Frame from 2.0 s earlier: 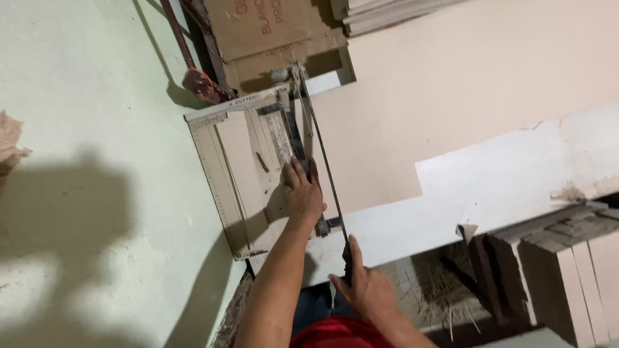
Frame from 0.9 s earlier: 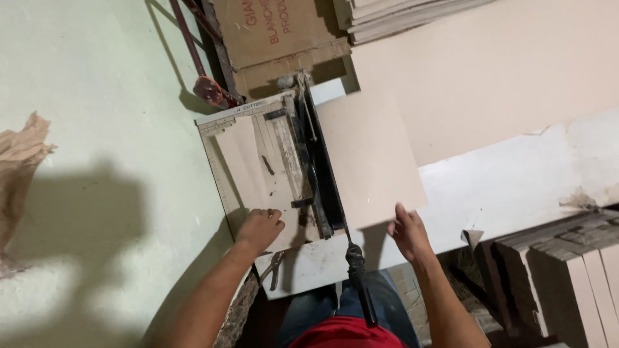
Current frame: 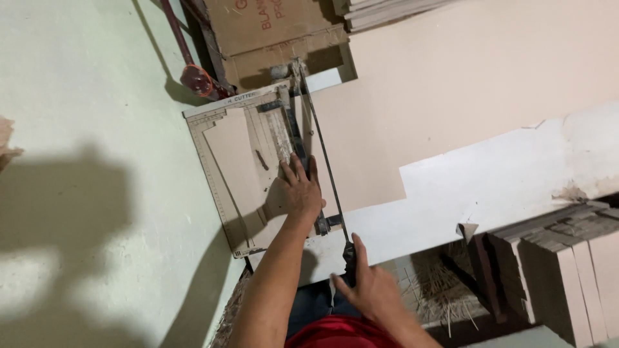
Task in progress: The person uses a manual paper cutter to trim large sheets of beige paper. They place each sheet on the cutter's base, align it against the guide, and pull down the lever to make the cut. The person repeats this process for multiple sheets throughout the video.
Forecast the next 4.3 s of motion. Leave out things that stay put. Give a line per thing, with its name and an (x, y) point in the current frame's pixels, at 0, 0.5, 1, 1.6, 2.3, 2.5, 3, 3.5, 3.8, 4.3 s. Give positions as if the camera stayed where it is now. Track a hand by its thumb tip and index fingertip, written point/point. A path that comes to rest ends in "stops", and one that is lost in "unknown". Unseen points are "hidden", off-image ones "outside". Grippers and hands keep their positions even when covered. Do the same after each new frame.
paper cutter blade lever with black handle: (338, 203) (330, 178) (342, 205) (342, 205) (342, 205) (333, 182) (330, 174) (341, 204) stops
short beige paper sheet: (353, 147) (358, 140) (358, 140) (360, 165) (344, 145) (344, 147) (346, 145) (344, 146) (350, 137) (334, 156)
beige paper strip: hidden (314, 147) (315, 154) (245, 160) (247, 168) (247, 168) (247, 168) (247, 168) hidden hidden
beige paper strip: hidden hidden hidden hidden hidden hidden (314, 148) (301, 166) (247, 163) (244, 160)
left hand: (324, 203)/(309, 158) (324, 201)/(312, 156) (328, 217)/(329, 215) (279, 216)/(281, 212) (326, 202)/(304, 157) (327, 201)/(313, 157) (328, 200)/(312, 155) (321, 230)/(316, 232) (267, 226)/(275, 221) (261, 184)/(235, 163)
right hand: (332, 276)/(355, 231) (344, 256)/(354, 226) (371, 226)/(377, 204) (397, 212)/(400, 197) (345, 256)/(368, 215) (343, 260)/(353, 231) (350, 256)/(352, 226) (372, 196)/(383, 182) (381, 182)/(382, 171) (364, 193)/(369, 179)

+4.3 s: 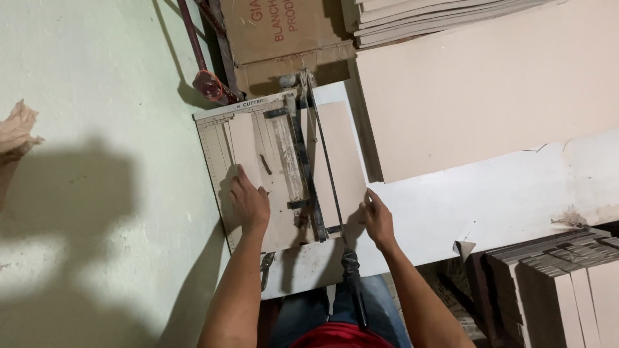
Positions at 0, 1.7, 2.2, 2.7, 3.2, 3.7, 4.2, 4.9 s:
paper cutter blade lever with black handle: (339, 215) (339, 215) (339, 215) (339, 215) (339, 215) (334, 193) (339, 214) (339, 214)
short beige paper sheet: (336, 166) (341, 158) (355, 157) (327, 164) (329, 164) (341, 162) (337, 155) (333, 174)
beige paper strip: hidden (304, 181) (252, 169) (249, 172) (249, 172) (249, 172) (249, 172) hidden
beige paper strip: hidden hidden hidden hidden hidden (318, 157) (310, 180) (247, 168)
left hand: (263, 188)/(239, 167) (312, 245)/(310, 248) (261, 232)/(263, 232) (312, 206)/(308, 177) (322, 210)/(310, 171) (325, 211)/(314, 166) (321, 237)/(316, 246) (275, 227)/(278, 225)
right hand: (362, 205)/(368, 192) (345, 207)/(369, 193) (360, 191)/(372, 177) (344, 192)/(348, 182) (351, 238)/(360, 215) (342, 266)/(352, 239) (348, 198)/(361, 195) (345, 205)/(345, 194)

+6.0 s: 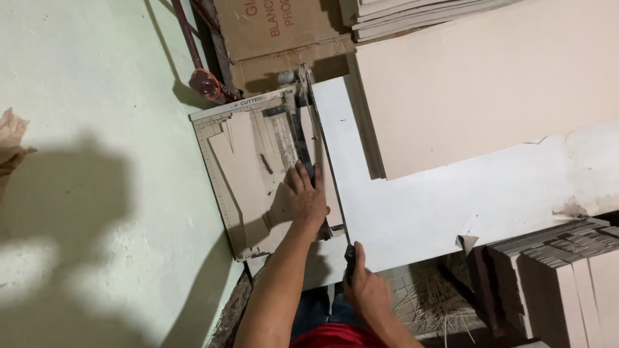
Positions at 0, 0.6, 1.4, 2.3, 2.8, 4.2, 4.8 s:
paper cutter blade lever with black handle: (338, 198) (344, 211) stops
short beige paper sheet: (320, 162) (321, 164) (240, 203) (243, 160) hidden hidden hidden
long beige paper sheet: (493, 84) (493, 84) (493, 84) (493, 84) (493, 84) (574, 65) (570, 63)
left hand: (329, 211)/(315, 166) (329, 213)/(333, 181) (254, 253)/(250, 247) (258, 171)/(227, 165) (293, 157)/(250, 150) (397, 140)/(393, 144) (402, 136)/(385, 137)
right hand: (341, 273)/(359, 242) (345, 294)/(363, 243) (402, 296)/(404, 257) (426, 237)/(430, 224) (435, 154)/(439, 167) (452, 162)/(456, 168) (440, 163)/(443, 168)

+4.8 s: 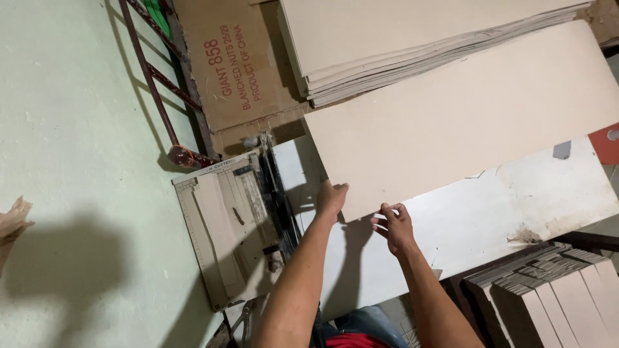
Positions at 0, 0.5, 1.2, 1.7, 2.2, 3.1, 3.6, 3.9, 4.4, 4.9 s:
long beige paper sheet: (462, 118) (469, 114) (465, 119) (473, 119) (469, 130) (454, 151) (451, 149) (448, 136) (459, 164) (455, 140)
left hand: (345, 184)/(336, 185) (350, 174)/(348, 173) (342, 185)/(332, 180) (367, 194)/(360, 194) (306, 203)/(312, 202) (269, 277)/(270, 269) (274, 278)/(272, 269) (273, 274)/(272, 266) (273, 270)/(272, 261) (267, 276)/(266, 268)
right hand: (383, 204)/(387, 208) (402, 194)/(403, 203) (387, 199)/(391, 204) (388, 210)/(387, 217) (409, 216)/(410, 223) (366, 262)/(343, 245) (370, 255)/(349, 252) (369, 245)/(353, 238) (385, 274)/(394, 257) (395, 231)/(404, 236)

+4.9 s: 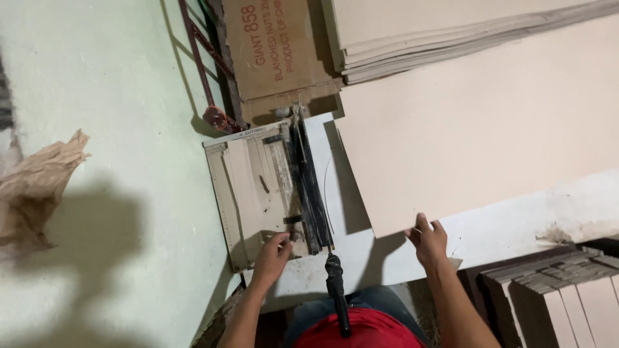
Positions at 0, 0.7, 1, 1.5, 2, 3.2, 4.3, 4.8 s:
paper cutter blade lever with black handle: (326, 226) (326, 226) (326, 226) (326, 226) (326, 226) (326, 226) (326, 226) (322, 203)
long beige paper sheet: (493, 128) (467, 161) (457, 164) (436, 155) (431, 153) (446, 155) (435, 151) (445, 150)
left hand: (291, 241)/(289, 234) (290, 242)/(288, 234) (291, 237)/(290, 229) (311, 211)/(300, 184) (313, 217)/(304, 180) (279, 242)/(282, 243) (315, 220)/(304, 182) (314, 221)/(305, 181)
right hand: (420, 213)/(428, 219) (392, 233)/(390, 243) (403, 229)/(408, 251) (372, 215)/(369, 227) (339, 253)/(348, 239) (398, 220)/(400, 230) (353, 229)/(356, 240) (334, 280)/(340, 247)

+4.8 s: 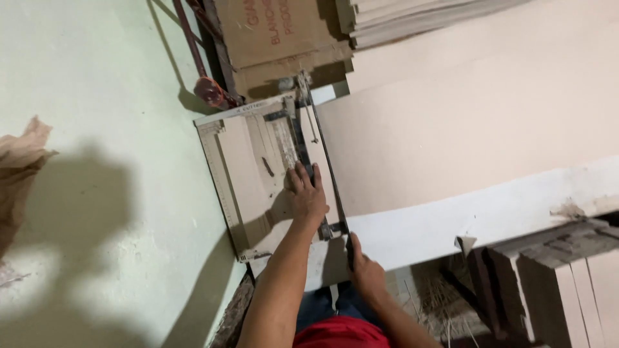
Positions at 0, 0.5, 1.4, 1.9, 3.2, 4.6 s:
paper cutter blade lever with black handle: (334, 189) (343, 211) (343, 211) (338, 199) (345, 212) (344, 213)
beige paper strip: (318, 159) (298, 180) (245, 170) (245, 170) hidden hidden
left hand: (326, 207)/(315, 165) (315, 235)/(313, 239) (305, 185)/(292, 155) (325, 205)/(315, 161) (298, 209)/(301, 193) (342, 234)/(338, 238)
right hand: (349, 268)/(355, 235) (403, 206)/(404, 213) (387, 200)/(382, 209) (337, 277)/(355, 235) (396, 210)/(398, 215) (355, 262)/(358, 237)

